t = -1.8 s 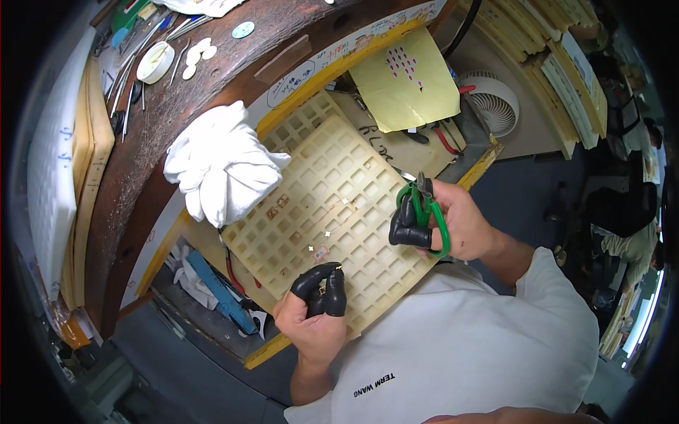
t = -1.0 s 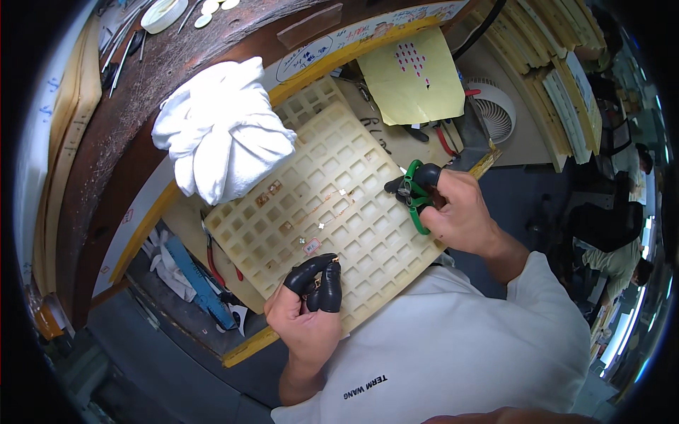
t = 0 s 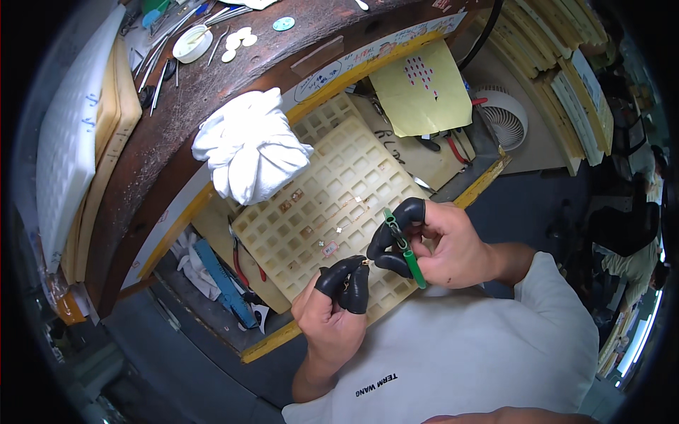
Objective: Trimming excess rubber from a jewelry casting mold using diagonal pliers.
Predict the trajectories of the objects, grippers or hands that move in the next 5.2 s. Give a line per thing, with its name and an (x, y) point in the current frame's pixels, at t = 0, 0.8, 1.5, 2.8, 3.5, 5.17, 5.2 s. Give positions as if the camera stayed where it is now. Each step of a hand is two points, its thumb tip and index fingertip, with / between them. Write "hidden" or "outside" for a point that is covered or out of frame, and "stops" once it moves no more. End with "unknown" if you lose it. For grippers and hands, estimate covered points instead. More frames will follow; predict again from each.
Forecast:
green-handled diagonal pliers: (403, 246) (398, 224) (398, 227) (392, 235) (336, 165) (312, 151) (313, 151)
small gold jewelry piece: (367, 262) (366, 260) (363, 262) (360, 262) (262, 179) (275, 182) (275, 183)
left hand: (357, 274)/(352, 265) (360, 276)/(355, 260) (355, 273)/(348, 264) (352, 270)/(347, 266) (252, 193)/(245, 179) (266, 198)/(254, 177) (267, 198)/(254, 176)
right hand: (396, 261)/(383, 237) (378, 259)/(379, 235) (381, 260)/(378, 236) (372, 262)/(374, 240) (366, 182)/(393, 148) (321, 178)/(307, 145) (309, 180)/(298, 147)

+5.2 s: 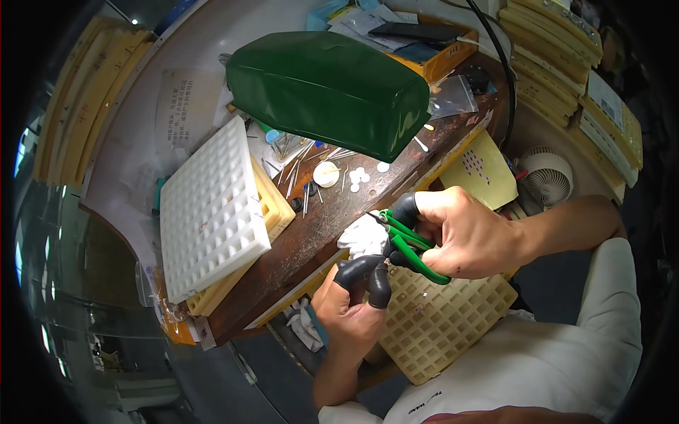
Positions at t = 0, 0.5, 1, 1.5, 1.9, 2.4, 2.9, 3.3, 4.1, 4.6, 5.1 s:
green-handled diagonal pliers: (410, 243) (409, 235) (409, 225) (410, 225) (411, 241) (422, 256) (421, 254) (422, 254) (430, 248) (457, 236) (468, 262)
small gold jewelry piece: (387, 261) (393, 263) (390, 259) (387, 258) (375, 261) (380, 254) (383, 253) (384, 254) (379, 254) (419, 272) (453, 286)
left hand: (382, 270)/(376, 257) (387, 271)/(381, 260) (385, 270)/(378, 256) (388, 271)/(377, 256) (376, 269)/(369, 261) (383, 270)/(373, 263) (395, 271)/(371, 258) (395, 270)/(372, 256) (384, 267)/(373, 260) (423, 290)/(425, 276) (437, 299)/(445, 285)
right hand: (409, 259)/(401, 240) (396, 260)/(395, 239) (395, 260)/(394, 235) (393, 255)/(394, 231) (411, 259)/(416, 244) (436, 269)/(447, 248) (436, 270)/(445, 248) (438, 269)/(447, 248) (443, 260)/(449, 241) (442, 269)/(441, 247) (462, 291)/(454, 268)

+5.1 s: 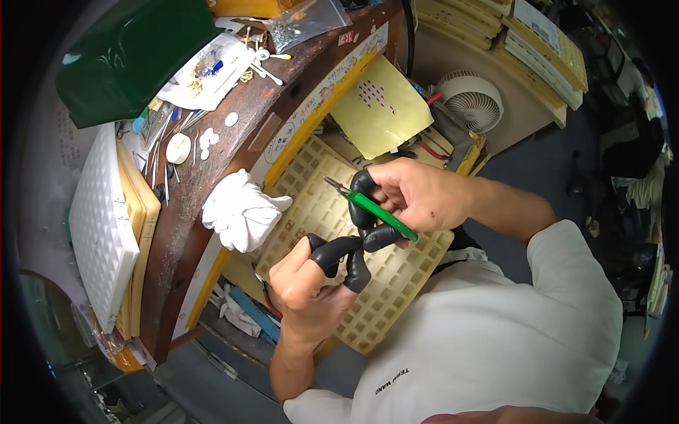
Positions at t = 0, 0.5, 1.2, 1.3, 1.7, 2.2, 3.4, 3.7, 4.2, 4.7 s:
green-handled diagonal pliers: (375, 210) (389, 235) (390, 195) (392, 209) (368, 253) (387, 230) (380, 163) (386, 176) (382, 177) (387, 192)
small gold jewelry piece: (362, 243) (357, 240) hidden hidden hidden hidden (342, 222) (347, 223) (346, 225) (338, 224)
left hand: (348, 260)/(350, 244) (348, 251)/(344, 238) (328, 248)/(326, 234) (320, 247)/(314, 233) (297, 252)/(281, 242) (299, 250)/(288, 242) (332, 238)/(326, 215) (334, 243)/(329, 224) (334, 243)/(326, 226) (328, 239)/(321, 226)
right hand: (373, 247)/(358, 220) (386, 241)/(379, 228) (404, 233)/(379, 212) (381, 240)/(371, 216) (391, 252)/(379, 249) (405, 233)/(384, 223) (361, 202)/(361, 175) (364, 212)/(366, 187) (364, 212)/(367, 186) (369, 223)/(365, 192)

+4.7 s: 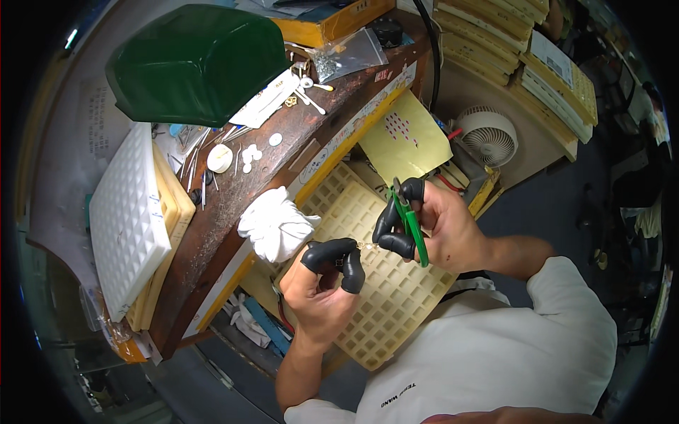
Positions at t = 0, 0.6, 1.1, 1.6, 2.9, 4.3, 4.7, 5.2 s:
green-handled diagonal pliers: (410, 220) (402, 220) (397, 222) (396, 217) (395, 217) (319, 197) (321, 193) (324, 190)
small gold jewelry piece: (363, 246) (363, 246) (364, 250) (364, 249) (362, 251) (284, 223) (273, 232) (271, 238)
left hand: (352, 258)/(348, 246) (351, 265)/(349, 248) (350, 261)/(348, 249) (352, 260)/(349, 251) (355, 265)/(351, 250) (280, 237)/(264, 231) (274, 243)/(262, 232) (275, 249)/(256, 243)
right hand: (391, 247)/(390, 219) (382, 251)/(384, 222) (378, 256)/(381, 225) (380, 251)/(380, 223) (378, 252)/(378, 222) (323, 213)/(304, 187) (305, 217)/(304, 185) (305, 215)/(307, 180)

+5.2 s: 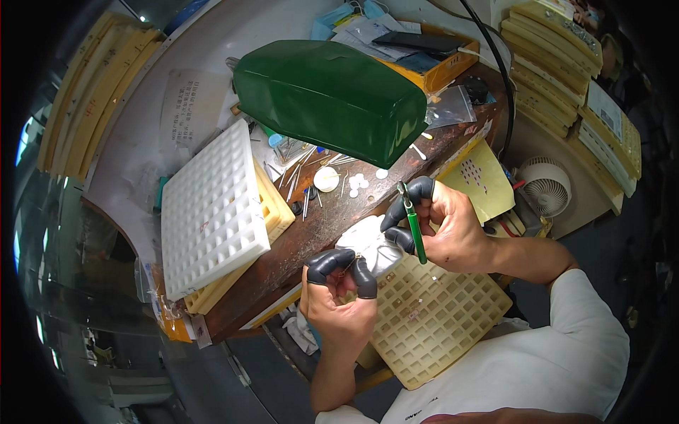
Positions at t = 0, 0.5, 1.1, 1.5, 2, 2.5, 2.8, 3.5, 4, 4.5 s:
green-handled diagonal pliers: (413, 222) (417, 222) (420, 229) (408, 243) (416, 235) (414, 237) (417, 252) (420, 256) (418, 255) (413, 247)
small gold jewelry piece: (359, 255) (356, 256) (360, 257) (381, 263) (386, 261) (384, 264) (378, 266) (383, 265) stops
left hand: (360, 265)/(345, 257) (359, 265)/(336, 251) (361, 269)/(331, 250) (376, 274)/(353, 260) (376, 278)/(371, 266) (381, 278)/(372, 263) (378, 278)/(370, 266) stops
right hand: (394, 241)/(399, 211) (396, 241)/(401, 212) (401, 244)/(405, 218) (412, 264)/(392, 241) (409, 262)/(398, 238) (403, 265)/(394, 239) (405, 270)/(411, 250) (444, 269)/(445, 246) (441, 267)/(445, 247) (426, 261)/(423, 243)

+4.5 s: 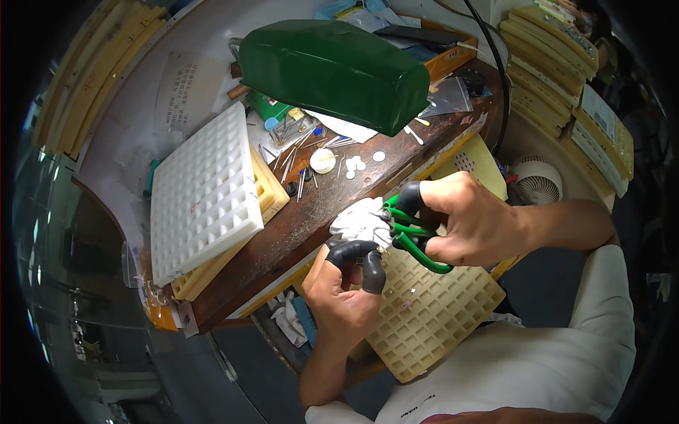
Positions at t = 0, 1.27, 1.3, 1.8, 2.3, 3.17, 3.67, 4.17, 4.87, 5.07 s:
green-handled diagonal pliers: (410, 231) (401, 221) (400, 221) (400, 222) (415, 242) (408, 246) (407, 242) (408, 244) stops
right hand: (422, 246)/(420, 227) (392, 245)/(382, 221) (393, 246)/(383, 221) (397, 244)/(382, 224) (424, 250)/(427, 229) (429, 264)/(436, 243) (428, 255)/(443, 250) (425, 256)/(442, 247) (427, 262)/(434, 245) (424, 258)/(435, 247)

